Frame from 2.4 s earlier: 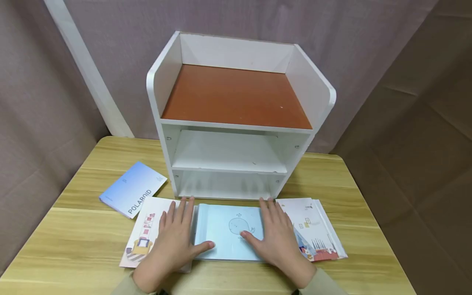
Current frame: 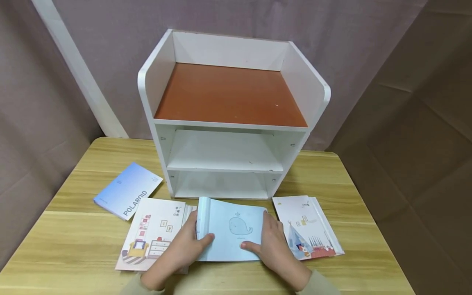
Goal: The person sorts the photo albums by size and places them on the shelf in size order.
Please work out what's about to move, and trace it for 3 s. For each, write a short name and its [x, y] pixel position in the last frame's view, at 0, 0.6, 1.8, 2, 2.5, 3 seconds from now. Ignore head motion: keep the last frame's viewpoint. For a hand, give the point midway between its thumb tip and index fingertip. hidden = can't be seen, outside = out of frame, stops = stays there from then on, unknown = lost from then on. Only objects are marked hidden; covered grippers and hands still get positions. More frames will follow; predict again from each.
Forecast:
light blue whale album: [232, 230] [227, 228] [226, 207] [227, 196] [235, 168] [234, 146]
left hand: [217, 221] [211, 217] [190, 203] [190, 195] [198, 177] [197, 163]
right hand: [262, 226] [264, 216] [269, 208] [272, 200] [281, 178] [288, 157]

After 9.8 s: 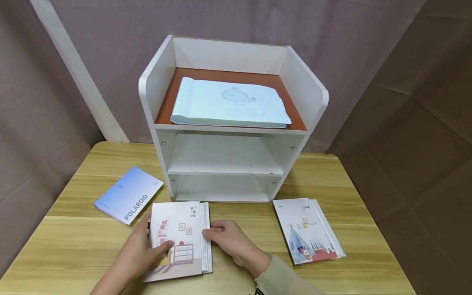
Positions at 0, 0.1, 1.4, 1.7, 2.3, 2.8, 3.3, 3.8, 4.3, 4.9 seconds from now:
album with yellow armchair and dresser cover: [178, 239] [180, 238] [198, 224] [203, 212] [211, 195] [206, 194] [200, 183] [197, 174] [196, 166] [197, 155]
left hand: [173, 224] [174, 222] [187, 215] [197, 217] [206, 212] [200, 208] [191, 197] [188, 191] [189, 184] [193, 172]
right hand: [214, 228] [214, 227] [225, 213] [231, 204] [240, 189] [236, 190] [229, 202] [227, 198] [225, 190] [225, 181]

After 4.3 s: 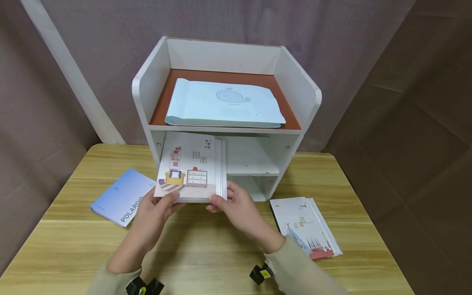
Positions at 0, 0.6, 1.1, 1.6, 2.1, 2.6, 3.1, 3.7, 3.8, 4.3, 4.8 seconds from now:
album with yellow armchair and dresser cover: [192, 166] [194, 156] stops
left hand: [186, 185] [189, 173] [189, 169] [191, 176] [214, 196] [239, 212] [269, 226] [291, 240] [293, 239] stops
right hand: [221, 190] [221, 181] [221, 178] [228, 183] [259, 197] [289, 205] [309, 210] [320, 214] stops

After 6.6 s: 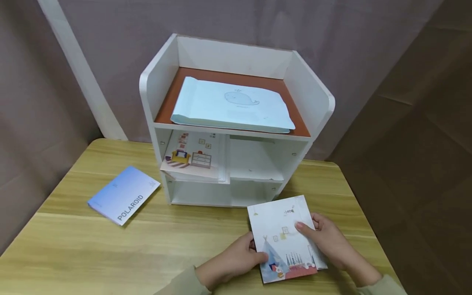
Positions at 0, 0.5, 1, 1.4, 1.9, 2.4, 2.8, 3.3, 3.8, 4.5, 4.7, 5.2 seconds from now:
album with teepee tent cover: [286, 238] [267, 227] [256, 211] [253, 206] [250, 200] [244, 189] [240, 177] [249, 168] [252, 165] [251, 160] stops
left hand: [276, 246] [260, 235] [251, 228] [249, 221] [243, 214] [238, 204] [235, 193] [244, 189] [249, 187] [248, 182] [246, 176] [246, 175]
right hand: [303, 219] [292, 210] [282, 198] [280, 192] [277, 189] [273, 198] [269, 204] [278, 190] [280, 186] [275, 184] [273, 181] [274, 180]

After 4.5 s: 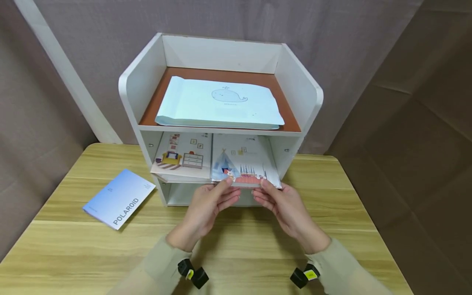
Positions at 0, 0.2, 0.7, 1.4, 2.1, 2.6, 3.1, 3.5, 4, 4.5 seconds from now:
small blue Polaroid album: [119, 198] [119, 198] [119, 198] [119, 198] [119, 198] [119, 198] [123, 198] [126, 204] [127, 213] [129, 220]
left hand: [241, 181] [239, 175] [239, 174] [226, 194] [172, 199] [130, 182] [129, 185] [130, 193] [128, 202] [123, 219]
right hand: [269, 182] [268, 179] [268, 177] [254, 195] [216, 207] [172, 214] [159, 208] [153, 208] [149, 211] [154, 218]

